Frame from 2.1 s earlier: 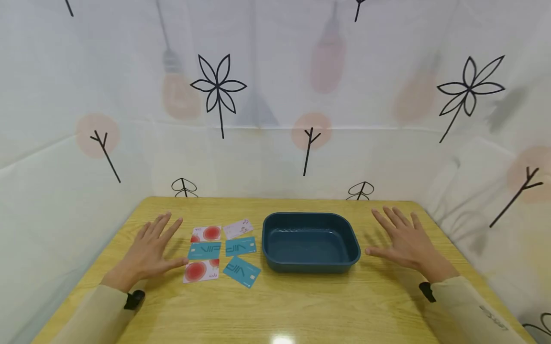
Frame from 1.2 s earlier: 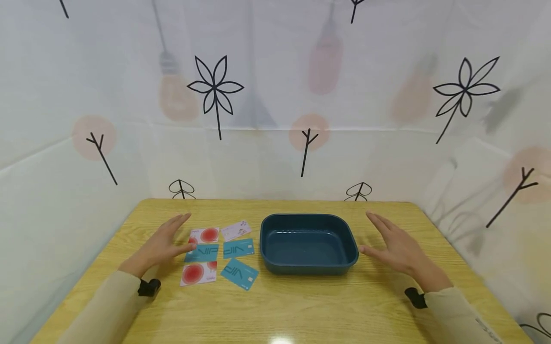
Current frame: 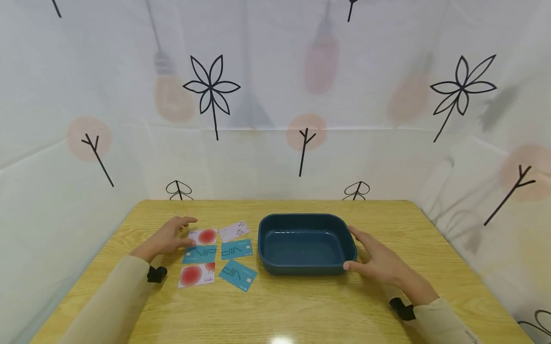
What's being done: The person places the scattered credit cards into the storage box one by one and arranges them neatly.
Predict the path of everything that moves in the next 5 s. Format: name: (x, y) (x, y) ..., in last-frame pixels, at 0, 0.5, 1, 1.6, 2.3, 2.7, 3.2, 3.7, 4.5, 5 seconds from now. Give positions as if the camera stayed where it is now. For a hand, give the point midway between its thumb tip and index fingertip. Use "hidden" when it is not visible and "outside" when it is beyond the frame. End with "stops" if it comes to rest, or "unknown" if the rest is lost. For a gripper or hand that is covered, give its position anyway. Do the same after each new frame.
white card with red circles: (202, 237) (202, 237) (203, 236) (206, 234) (206, 233) (207, 233) (206, 232) (206, 233) (213, 224) (232, 219)
left hand: (203, 232) (207, 234) (210, 237) (211, 236) (209, 237) (210, 237) (211, 237) (212, 237) (222, 229) (238, 224)

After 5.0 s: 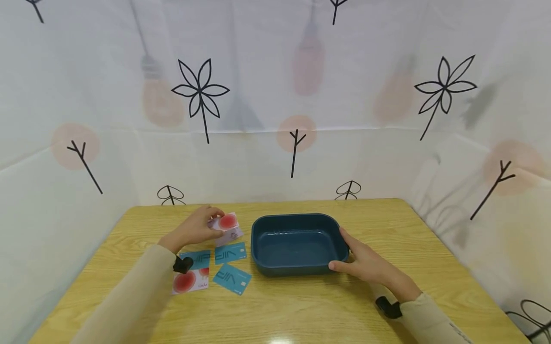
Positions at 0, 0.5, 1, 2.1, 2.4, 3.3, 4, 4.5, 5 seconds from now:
white card with red circles: (225, 222) (244, 219) (263, 219) (303, 224) (311, 229) (317, 239) (316, 240) stops
left hand: (231, 227) (251, 223) (271, 223) (310, 227) (318, 232) (323, 244) (323, 245) (324, 244) (319, 237)

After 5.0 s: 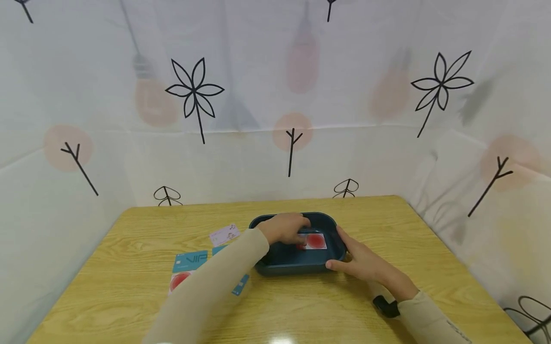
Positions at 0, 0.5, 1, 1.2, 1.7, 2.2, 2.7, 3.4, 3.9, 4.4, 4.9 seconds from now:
left hand: (317, 236) (305, 228) (288, 227) (281, 226) (257, 224) (243, 230) (232, 235) (227, 236) (228, 235) (230, 240) (231, 240)

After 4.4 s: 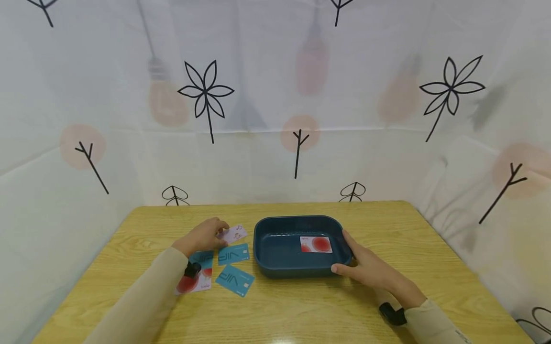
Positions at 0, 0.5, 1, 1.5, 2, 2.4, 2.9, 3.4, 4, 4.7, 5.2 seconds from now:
pale pink patterned card: (233, 234) (235, 234) (235, 232) (236, 234) (236, 233) (235, 232) (235, 232) (234, 231) (233, 224) (245, 215) (260, 219)
left hand: (235, 237) (236, 237) (236, 236) (237, 237) (240, 236) (241, 236) (242, 236) (240, 234) (240, 228) (252, 220) (267, 224)

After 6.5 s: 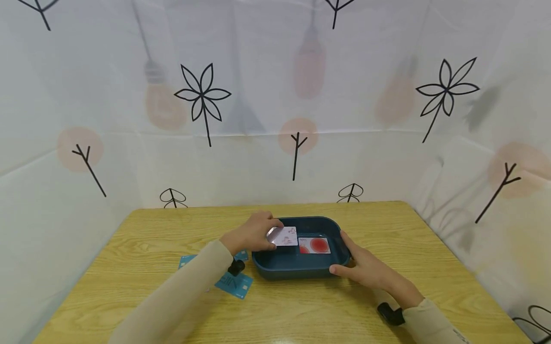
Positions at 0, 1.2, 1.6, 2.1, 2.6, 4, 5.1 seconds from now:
left hand: (288, 239) (290, 249) (290, 249) (290, 249) (290, 247) (257, 242) (216, 255)

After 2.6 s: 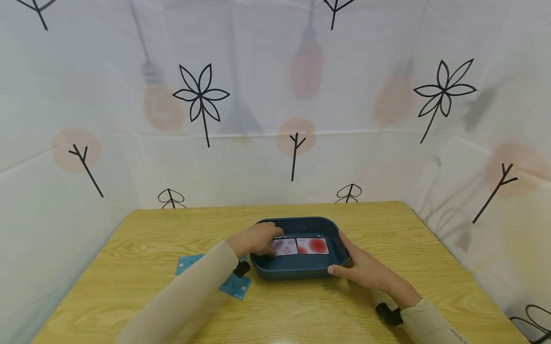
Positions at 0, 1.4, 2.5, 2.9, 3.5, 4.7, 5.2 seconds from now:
teal VIP card: (188, 263) (188, 263) (188, 263) (188, 263) (196, 262) (198, 259) (198, 257)
left hand: (289, 247) (255, 242) (214, 256) (207, 260) (204, 262) stops

